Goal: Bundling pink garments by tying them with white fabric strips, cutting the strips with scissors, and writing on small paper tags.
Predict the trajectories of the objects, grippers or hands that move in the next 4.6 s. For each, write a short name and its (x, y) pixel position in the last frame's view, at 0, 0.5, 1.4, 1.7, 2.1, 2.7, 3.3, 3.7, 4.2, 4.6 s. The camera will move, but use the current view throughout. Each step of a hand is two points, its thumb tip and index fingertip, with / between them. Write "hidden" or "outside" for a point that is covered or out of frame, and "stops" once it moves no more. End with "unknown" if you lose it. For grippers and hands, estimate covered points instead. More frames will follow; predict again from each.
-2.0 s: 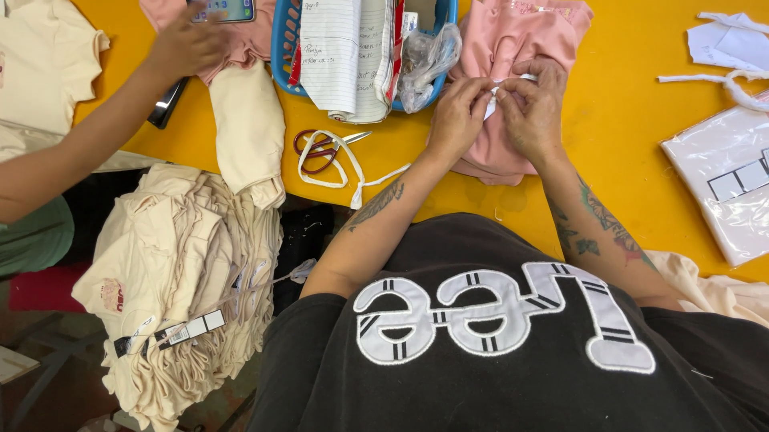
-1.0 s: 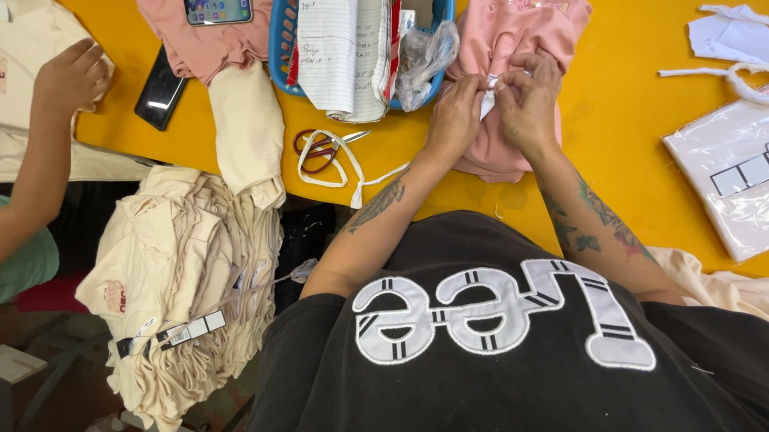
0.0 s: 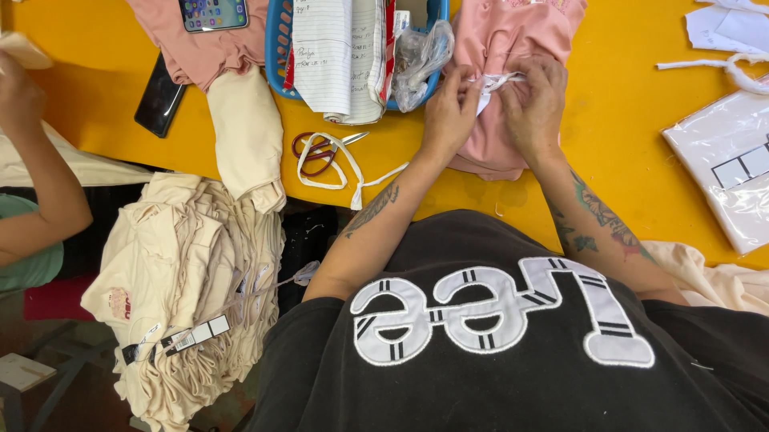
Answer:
white fabric tag with tie: (483, 98) (462, 113) (465, 106) (484, 82) (466, 99) (469, 90) (478, 81) (468, 88) (467, 88) (480, 84)
left hand: (482, 86)/(475, 75) (463, 111)/(465, 88) (473, 100)/(477, 88) (477, 83)/(486, 69) (482, 86)/(485, 78) (481, 85)/(476, 71) (476, 86)/(481, 72) (475, 86)/(476, 75) (476, 81)/(474, 75) (469, 84)/(478, 73)
right hand: (507, 81)/(510, 69) (518, 73)/(514, 70) (490, 82)/(489, 83) (489, 85)/(496, 88) (485, 79)/(491, 84) (483, 73)/(486, 71) (481, 76)/(486, 71) (478, 77)/(479, 74) (483, 77)/(485, 73) (485, 72)/(486, 73)

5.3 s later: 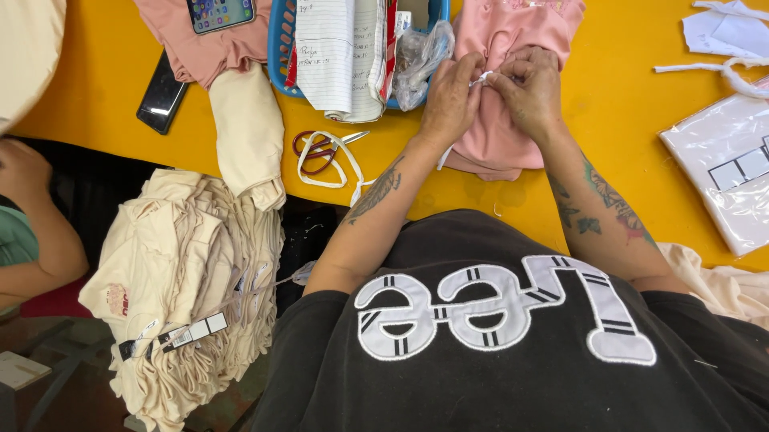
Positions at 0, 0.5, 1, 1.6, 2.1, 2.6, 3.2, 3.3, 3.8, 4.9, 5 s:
white fabric tag with tie: (478, 82) (480, 85) (449, 146) (474, 90) (479, 87) (481, 88) (475, 103) (472, 105) (478, 96) (471, 89) (475, 103)
left hand: (476, 85)/(483, 62) (475, 87)/(480, 74) (475, 86)/(473, 84) (474, 96)/(474, 79) (475, 85)/(474, 79) (479, 87)/(485, 78) stops

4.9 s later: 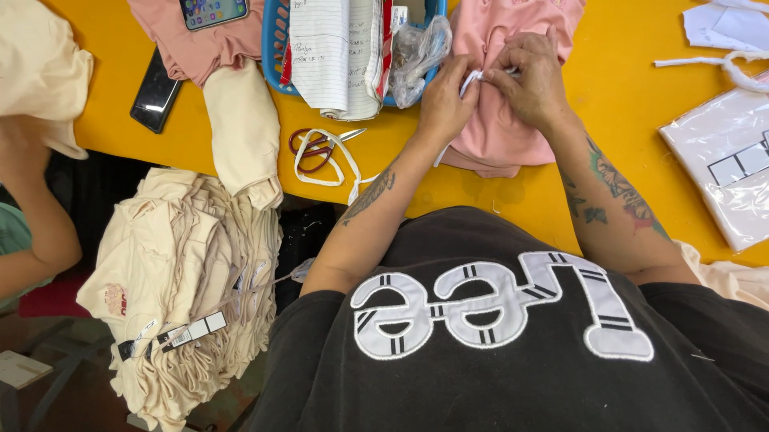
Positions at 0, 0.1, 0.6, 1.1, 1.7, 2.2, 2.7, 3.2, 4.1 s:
pink garment bundle: (509, 72) (509, 72) (509, 72) (509, 72) (509, 72) (509, 72) (509, 72) (497, 75) (545, 40)
white fabric tag with tie: (469, 84) (473, 98) (468, 100) (473, 91) (448, 130) (445, 134) (449, 127) (595, 66) (536, 98)
worn lined notebook: (336, 53) (336, 53) (336, 53) (336, 53) (336, 53) (336, 53) (336, 53) (336, 53) (336, 70)
left hand: (476, 80)/(478, 62) (475, 77)/(479, 68) (458, 91)/(466, 84) (468, 91)/(473, 75) (445, 114)/(440, 96) (442, 120)/(442, 109) (441, 98)/(449, 94) (447, 126)/(447, 112) (373, 127)/(333, 93)
right hand: (486, 71)/(498, 72) (486, 75)/(494, 75) (504, 65)/(507, 66) (501, 66)/(509, 67) (467, 96)/(466, 72) (457, 100)/(465, 105) (473, 101)/(481, 81) (604, 44)/(597, 58) (546, 92)/(550, 99)

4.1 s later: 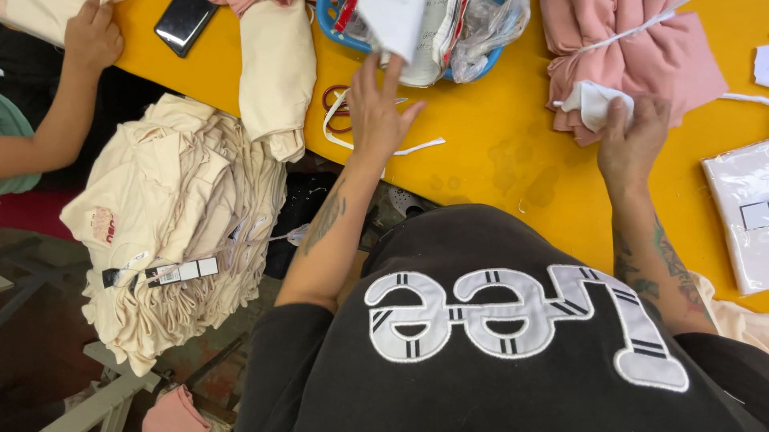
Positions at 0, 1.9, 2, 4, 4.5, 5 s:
white fabric tag with tie: (596, 103) (500, 165) stops
worn lined notebook: (402, 26) outside outside outside stops
left hand: (425, 97)/(398, 50) (386, 36)/outside (382, 34)/outside (429, 148)/(425, 134) stops

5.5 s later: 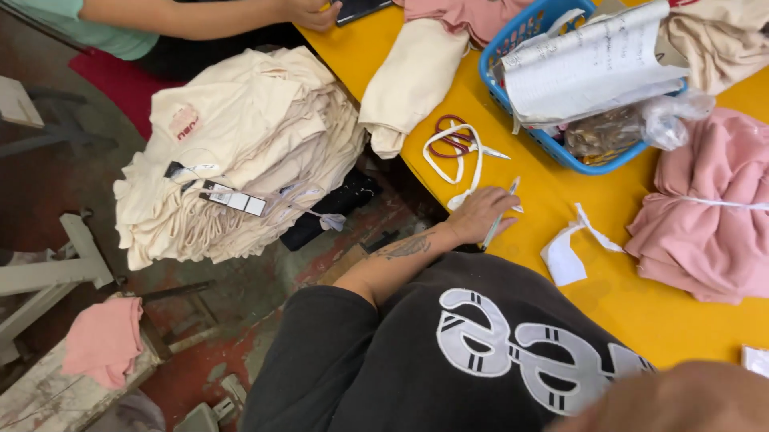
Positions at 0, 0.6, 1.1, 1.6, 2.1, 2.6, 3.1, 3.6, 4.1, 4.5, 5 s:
white fabric tag with tie: (562, 257) (562, 257) (559, 257) (537, 233) (517, 212) (547, 222) (559, 214) (557, 220) (551, 234) stops
ballpoint pen: (500, 214) (503, 221) (507, 217) (514, 213) (490, 195) (505, 186) (520, 185) (509, 205) (510, 209) (533, 229) (530, 223)
left hand: (517, 220)/(522, 204) (514, 220)/(521, 209) (517, 217)/(528, 205) (542, 221)/(538, 199) (522, 192)/(519, 178) (546, 197)/(539, 174) (534, 193)/(538, 172) (514, 197)/(529, 194) (529, 204)/(531, 199) (550, 228)/(560, 222) (540, 227)/(549, 211)
right hand: outside (581, 247)/(592, 215) (562, 230)/(585, 228) (562, 209)/(550, 205) (591, 204)/(572, 213) (559, 218)/(560, 218) (579, 211)/(591, 194) (567, 222)/(582, 225) (563, 236)/(559, 225) (552, 246)/(581, 220) (559, 237)/(600, 214)

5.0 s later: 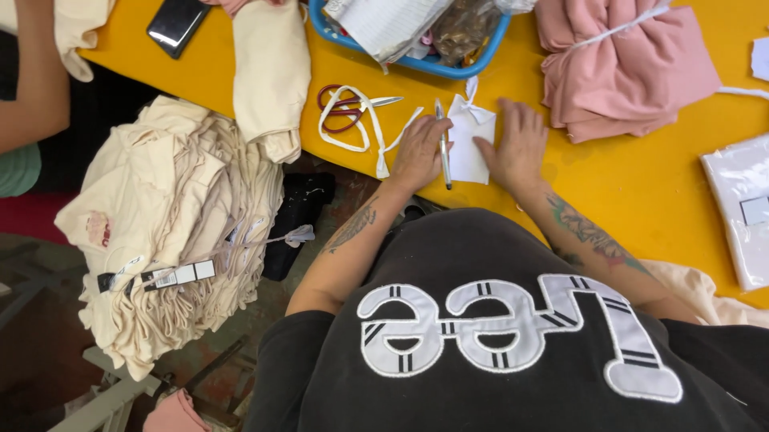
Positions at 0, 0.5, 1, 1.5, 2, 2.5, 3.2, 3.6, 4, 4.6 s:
white fabric tag with tie: (470, 144) (460, 149) (463, 128) (449, 115) (448, 120) (446, 121) (450, 123) (441, 123) (441, 123) (448, 124)
ballpoint pen: (443, 145) (439, 157) (437, 134) (418, 110) (409, 123) (396, 123) (403, 114) (422, 110) (394, 111) (398, 111)
left hand: (454, 143)/(453, 124) (454, 150)/(455, 133) (444, 134)/(444, 112) (418, 108)/(415, 90) (412, 110)/(404, 103) (409, 100)/(422, 97) (427, 116)/(426, 117) (403, 121)/(393, 87) (398, 108)/(403, 102) (420, 113)/(420, 103)
right hand: (477, 142)/(499, 100) (446, 110)/(446, 88) (503, 120)/(513, 116) (451, 164)/(457, 128) (479, 134)/(485, 123) (433, 167)/(434, 131) (442, 153)/(447, 121) (456, 133)/(455, 150) (436, 153)/(440, 161) (422, 171)/(419, 139)

